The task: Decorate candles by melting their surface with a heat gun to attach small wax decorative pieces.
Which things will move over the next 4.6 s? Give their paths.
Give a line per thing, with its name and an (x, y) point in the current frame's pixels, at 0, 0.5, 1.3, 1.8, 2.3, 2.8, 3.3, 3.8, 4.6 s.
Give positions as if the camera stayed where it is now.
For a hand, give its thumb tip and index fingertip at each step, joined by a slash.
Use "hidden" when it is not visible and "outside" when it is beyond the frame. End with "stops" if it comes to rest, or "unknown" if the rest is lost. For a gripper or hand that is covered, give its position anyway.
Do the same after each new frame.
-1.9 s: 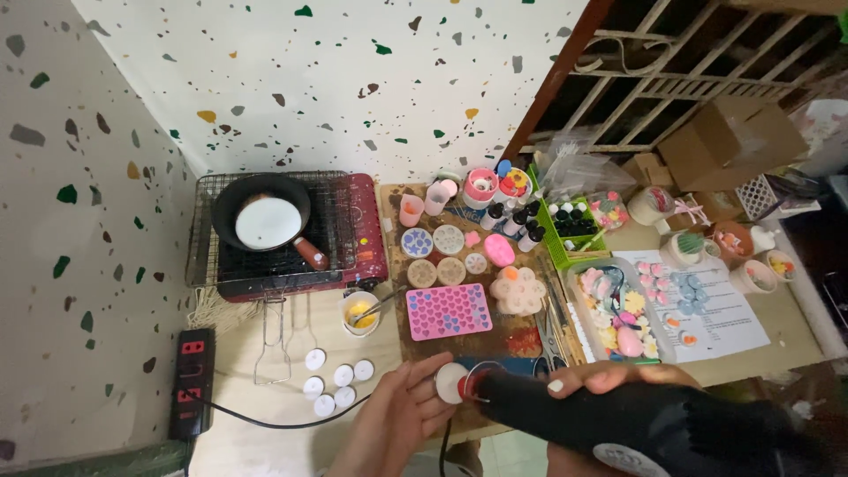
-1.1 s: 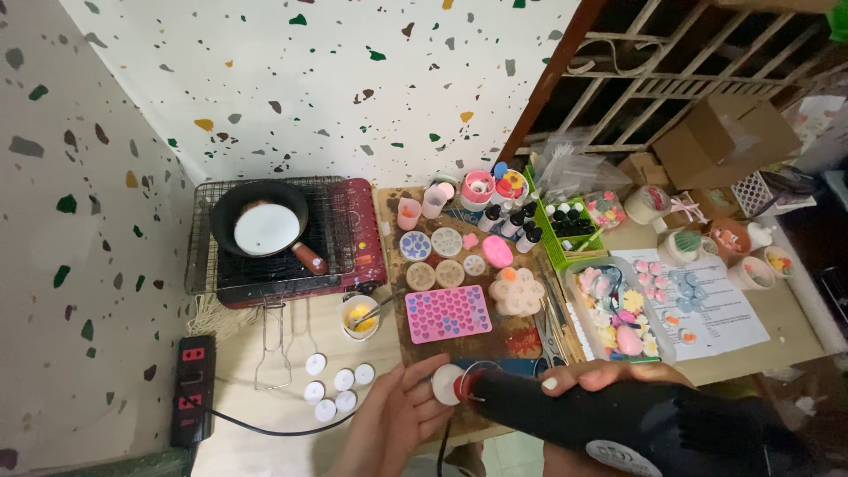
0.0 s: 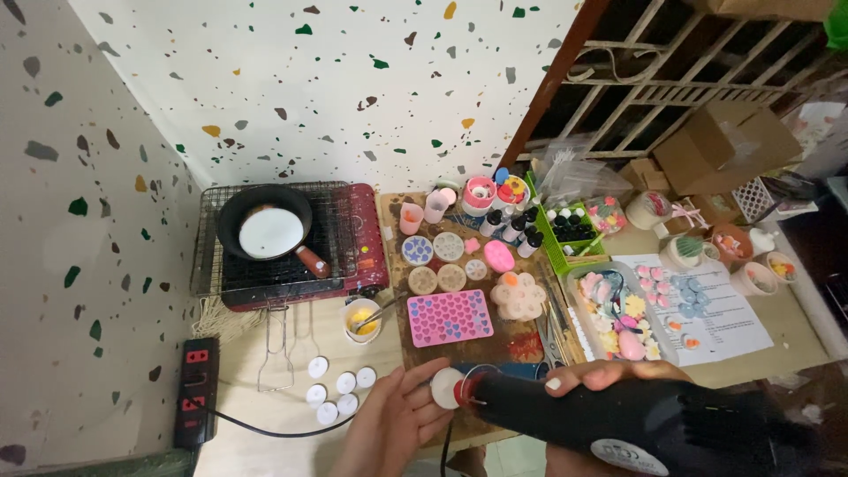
black heat gun: (623, 417) (629, 428) outside (289, 445) (266, 404) stops
white tealight candle: (448, 388) (448, 390) (218, 406) (257, 448) (311, 419) (387, 381) (406, 363) (446, 359) (462, 369)
small orange wax piece: hidden hidden (445, 367) (445, 367) (445, 367) (458, 364) (478, 332) (498, 335) (476, 351)
left hand: (399, 368)/(446, 364) (399, 368)/(446, 365) (130, 443)/(211, 388) outside/(244, 433) (238, 437)/(304, 399) (329, 377)/(379, 361) (350, 353)/(399, 343) (384, 346)/(440, 335) (399, 349)/(460, 344)
right hand: (582, 441)/(622, 377) (694, 422)/(633, 367) outside unknown

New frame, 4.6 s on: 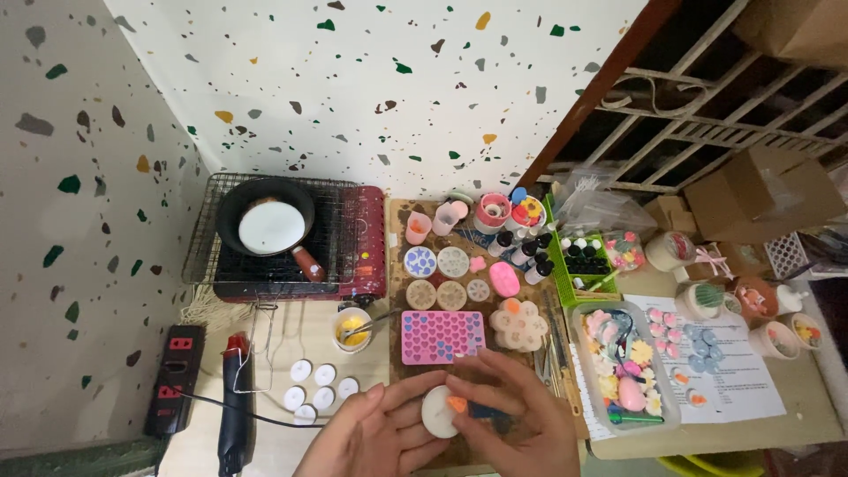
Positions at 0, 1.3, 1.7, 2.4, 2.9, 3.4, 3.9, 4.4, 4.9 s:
white tealight candle: (441, 411) (435, 411) (418, 387) (404, 386) (423, 380) (427, 384) (429, 387) stops
small orange wax piece: (456, 403) (441, 397) (425, 375) (410, 369) (429, 366) (433, 371) (435, 377) stops
small orange wax piece: hidden hidden hidden hidden (432, 383) (433, 388) (432, 397) stops
left hand: (376, 380)/(444, 379) (373, 381)/(435, 379) (359, 364)/(413, 355) (347, 362)/(398, 350) (368, 373)/(415, 348) (369, 378)/(417, 353) (368, 381)/(420, 358) (368, 383)/(422, 362) (367, 385)/(421, 366)
right hand: (462, 422)/(485, 354) (458, 427)/(445, 393) (451, 372)/(453, 366) (431, 375)/(436, 366) (428, 396)/(440, 378) (431, 397)/(443, 376) (431, 405)/(435, 387) (445, 438)/(440, 405) (441, 434)/(436, 401)

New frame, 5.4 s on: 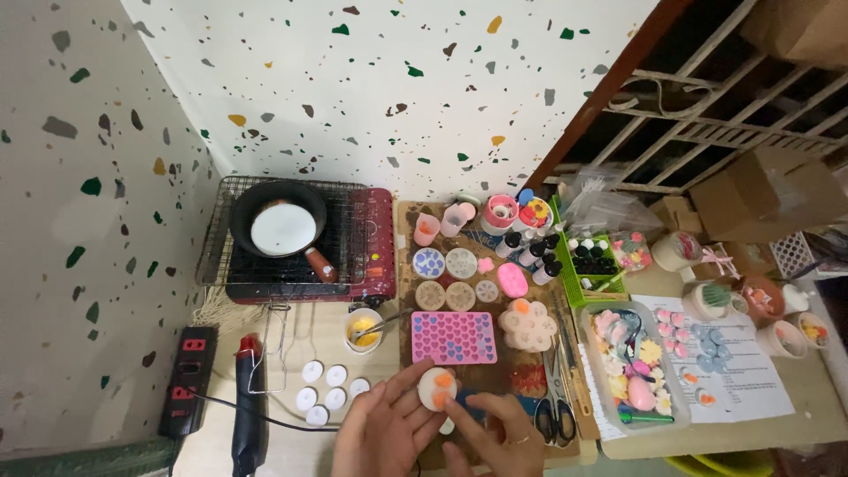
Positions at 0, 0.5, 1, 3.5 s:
white tealight candle: (437, 388) (436, 390) (433, 391) (712, 403)
small orange wax piece: (443, 379) (442, 380) (439, 381) (719, 400)
small orange wax piece: (440, 397) (438, 399) (436, 402) (719, 406)
right hand: (454, 441)/(448, 403) (449, 440)/(442, 404) (448, 433)/(438, 404) (542, 402)/(542, 396)

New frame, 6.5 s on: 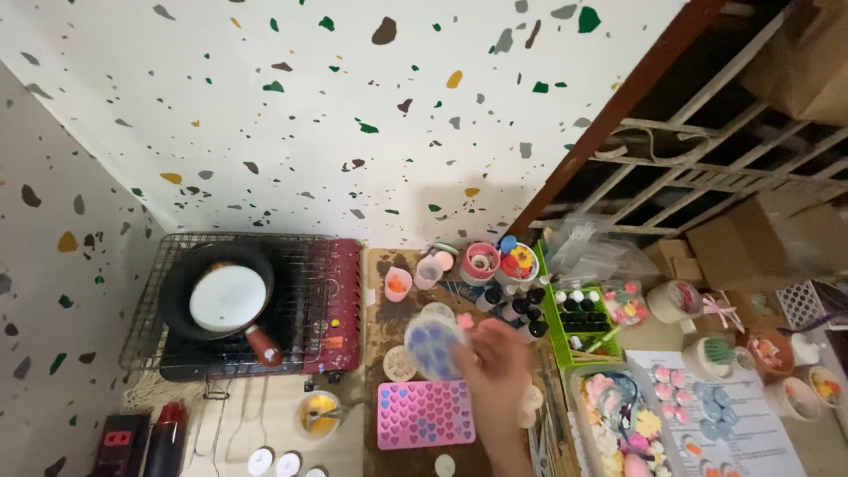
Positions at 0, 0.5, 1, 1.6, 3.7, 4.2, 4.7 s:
round mold with blue sea shapes: (436, 346) hidden hidden (425, 460) (394, 456) (390, 452) (388, 448)
right hand: (458, 351)/(485, 326) (763, 378)/(777, 351) outside (462, 434)/(479, 402) unknown

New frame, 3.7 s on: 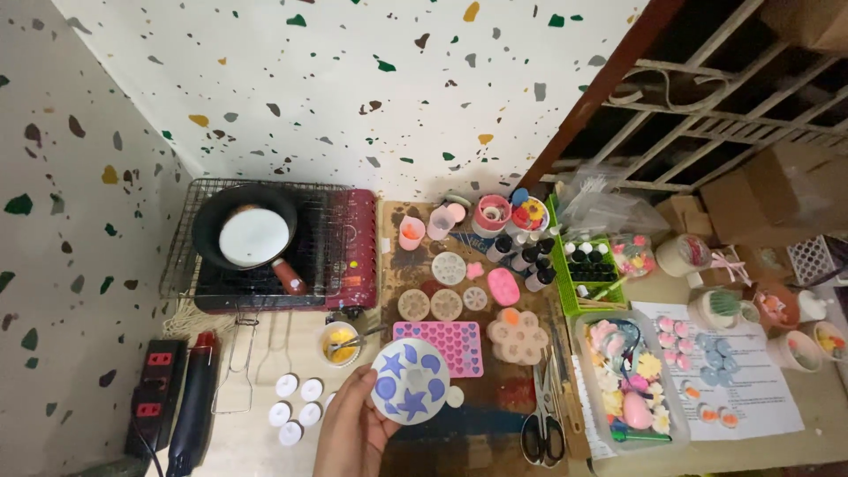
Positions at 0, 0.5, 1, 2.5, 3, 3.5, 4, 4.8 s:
round mold with blue sea shapes: (409, 380) (405, 376) (403, 373) (404, 273) stops
pink oval silicone mold: (502, 286) (502, 286) (502, 286) (502, 286) (498, 282) (505, 290) (459, 433) (446, 474)

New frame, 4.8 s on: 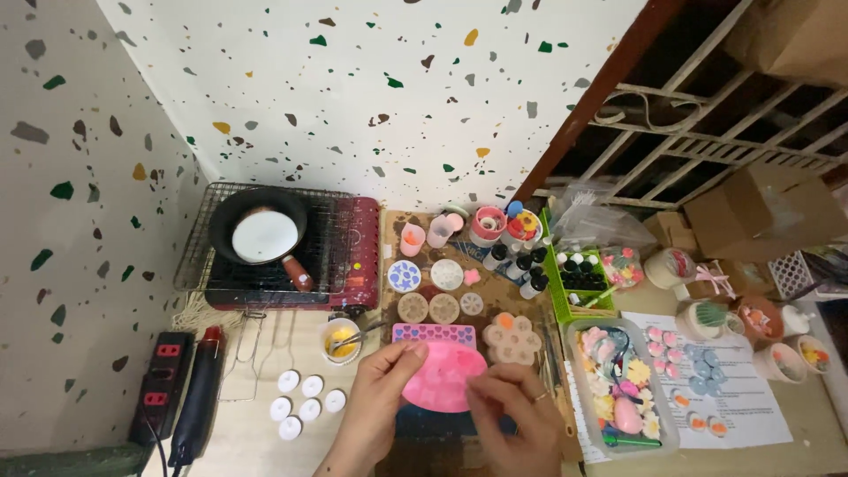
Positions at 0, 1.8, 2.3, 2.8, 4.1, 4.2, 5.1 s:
pink oval silicone mold: (444, 376) (430, 368) (439, 362) (439, 365) (442, 378) (447, 379) (421, 382)
left hand: (419, 352)/(433, 353) (392, 358)/(410, 352) (392, 355)/(407, 348) (403, 362)/(414, 347) (403, 382)/(401, 358) (401, 381)/(399, 358) (398, 403)/(390, 382)

